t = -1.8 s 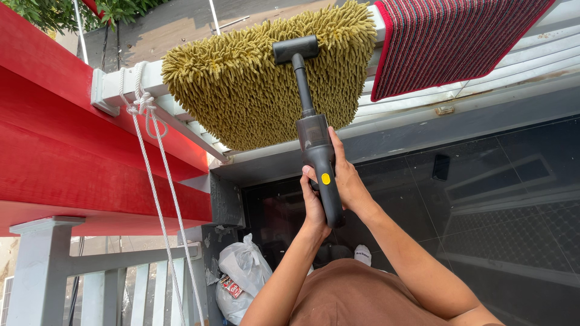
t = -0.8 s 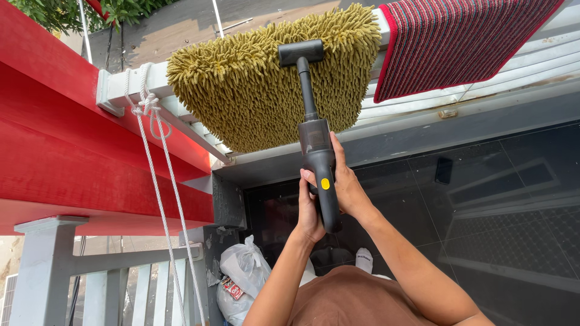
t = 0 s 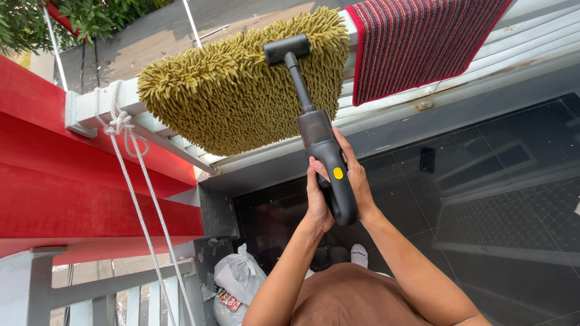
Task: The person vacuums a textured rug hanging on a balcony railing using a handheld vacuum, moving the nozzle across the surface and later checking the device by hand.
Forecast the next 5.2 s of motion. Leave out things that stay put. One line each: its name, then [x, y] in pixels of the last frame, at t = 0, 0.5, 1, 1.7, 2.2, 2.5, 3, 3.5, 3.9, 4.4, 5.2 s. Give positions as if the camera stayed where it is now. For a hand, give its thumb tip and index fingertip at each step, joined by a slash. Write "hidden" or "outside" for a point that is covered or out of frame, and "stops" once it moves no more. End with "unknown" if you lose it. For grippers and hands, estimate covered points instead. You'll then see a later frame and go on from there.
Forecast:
black handheld vacuum: [318, 139] [338, 132] [271, 148] [333, 126] [289, 130] [256, 145] [268, 131] [288, 124] [288, 122] [303, 119] [326, 101]
left hand: [308, 161]/[341, 157] [324, 154]/[352, 156] [264, 177]/[295, 165] [317, 151]/[348, 148] [280, 164]/[309, 160] [251, 179]/[277, 175] [261, 173]/[298, 177] [290, 162]/[316, 154] [330, 182]/[287, 143] [334, 161]/[282, 124] [361, 150]/[329, 109]
right hand: [315, 165]/[337, 128] [332, 158]/[359, 127] [268, 181]/[283, 132] [326, 155]/[351, 117] [283, 161]/[303, 114] [252, 179]/[266, 127] [255, 176]/[258, 155] [287, 147]/[287, 144] [283, 145]/[284, 140] [292, 147]/[298, 131] [321, 151]/[334, 110]

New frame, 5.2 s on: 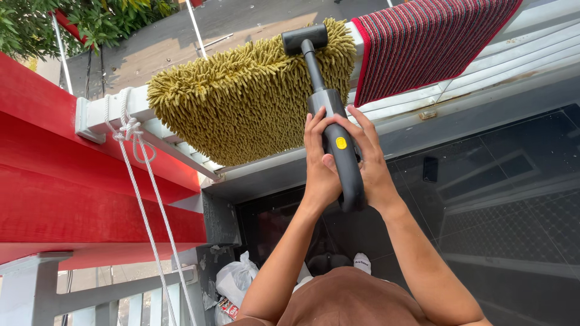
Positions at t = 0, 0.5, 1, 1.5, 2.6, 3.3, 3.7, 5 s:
black handheld vacuum: [328, 110] [337, 110] [329, 109] [324, 115] [299, 122] [314, 122] [332, 129] [317, 128]
left hand: [361, 159]/[330, 118] [357, 145]/[345, 122] [352, 138]/[352, 126] [365, 134]/[353, 134] [352, 151]/[335, 161] [361, 157]/[347, 165] [373, 177]/[366, 171] [365, 162]/[351, 177]
right hand: [322, 160]/[335, 119] [325, 155]/[360, 113] [342, 173]/[355, 128] [352, 149]/[338, 136] [324, 119]/[298, 145] [332, 113]/[309, 134] [352, 119]/[326, 139] [332, 122]/[309, 147]

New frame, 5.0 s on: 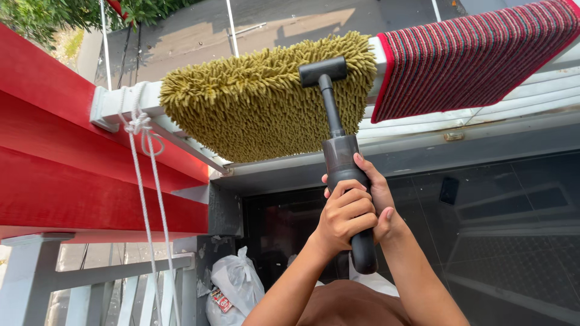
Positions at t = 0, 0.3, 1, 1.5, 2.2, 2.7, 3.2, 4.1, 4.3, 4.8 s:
black handheld vacuum: [342, 158] [367, 161] [357, 191] [357, 194] [348, 210] [345, 189] [348, 196] [347, 200] [346, 198] [333, 214]
left hand: [388, 208]/[370, 222] [420, 221]/[402, 219] [390, 234]/[376, 238] [386, 244]/[376, 248] [353, 243]/[331, 211] [343, 221]/[349, 214] [345, 230]/[354, 224] [342, 229]/[332, 218] [361, 238]/[333, 215] [361, 267]/[321, 223]
right hand: [360, 153]/[331, 175] [383, 155]/[351, 175] [373, 188]/[345, 199] [376, 194]/[343, 192] [359, 207]/[340, 207] [358, 188]/[348, 172] [361, 199]/[344, 198] [358, 198]/[346, 203] [356, 195]/[343, 201] [343, 214]/[335, 216]

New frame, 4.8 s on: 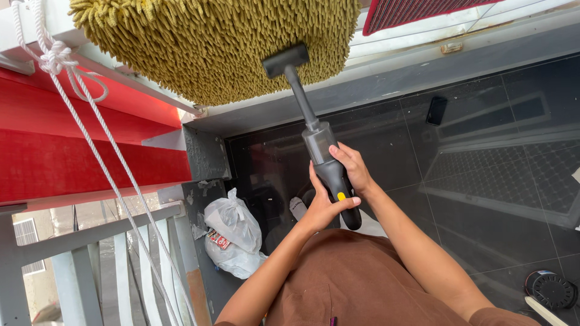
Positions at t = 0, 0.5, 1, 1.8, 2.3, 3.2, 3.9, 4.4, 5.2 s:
black handheld vacuum: [321, 149] [315, 122] [322, 150] [290, 138] [290, 166] [283, 164] [244, 139] [267, 168] [235, 153]
left hand: [356, 200]/[309, 162] [343, 179]/[298, 137] [333, 176]/[311, 166] [314, 192]/[276, 152] [311, 208]/[280, 177] [290, 191]/[276, 175] [275, 194]/[232, 153] [282, 200]/[258, 179] [261, 199]/[224, 167]
right hand: [332, 147]/[323, 152] [329, 120]/[315, 125] [330, 145]/[321, 155] [303, 138]/[290, 140] [301, 163]/[293, 168] [290, 158]/[286, 167] [257, 137]/[246, 136] [275, 163]/[267, 170] [246, 148]/[240, 155]

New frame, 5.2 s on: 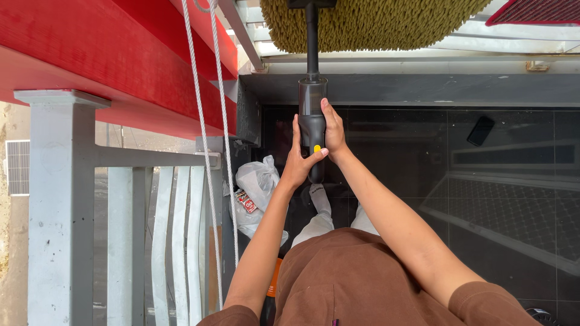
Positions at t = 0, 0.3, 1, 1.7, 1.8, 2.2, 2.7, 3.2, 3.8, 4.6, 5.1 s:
black handheld vacuum: [313, 101] [308, 120] [292, 86] [284, 100] [282, 84] [300, 121] [285, 107] [298, 123] [296, 95] [317, 109] [328, 114]
left hand: [327, 152]/[294, 114] [316, 152]/[294, 135] [310, 148]/[274, 102] [305, 163]/[266, 117] [302, 151]/[263, 103] [310, 154]/[287, 135] [306, 169]/[267, 125] [306, 154]/[287, 137] [312, 160]/[276, 114] [332, 175]/[294, 126] [338, 157]/[311, 125]
right hand: [327, 99]/[311, 107] [319, 114]/[306, 123] [310, 84]/[292, 92] [300, 100]/[284, 104] [299, 85]/[282, 91] [311, 115]/[300, 127] [299, 109]/[286, 112] [306, 116]/[299, 124] [314, 95]/[296, 98] [332, 110]/[315, 106] [338, 109]/[325, 118]

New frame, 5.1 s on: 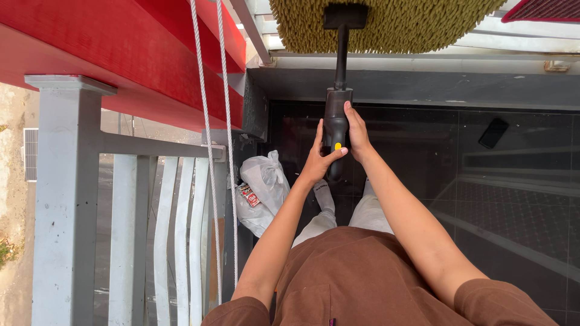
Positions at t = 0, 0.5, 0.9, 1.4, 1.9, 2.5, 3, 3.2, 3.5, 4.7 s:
black handheld vacuum: [338, 107] [350, 107] [382, 79] [368, 105] [369, 119] [416, 81] [383, 110] [381, 119] [400, 116] [422, 94]
left hand: [346, 150]/[320, 118] [358, 169]/[326, 120] [386, 149]/[352, 94] [381, 153]/[349, 114] [381, 160]/[350, 127] [420, 151]/[386, 92] [393, 150]/[365, 116] [391, 154]/[364, 125] [407, 166]/[378, 123] [408, 119]/[399, 106]
right hand: [348, 102]/[335, 111] [364, 104]/[345, 105] [402, 74]/[377, 75] [384, 100]/[365, 105] [383, 112]/[364, 120] [441, 78]/[408, 80] [398, 102]/[377, 112] [395, 112]/[375, 121] [416, 115]/[392, 116] [437, 96]/[418, 95]

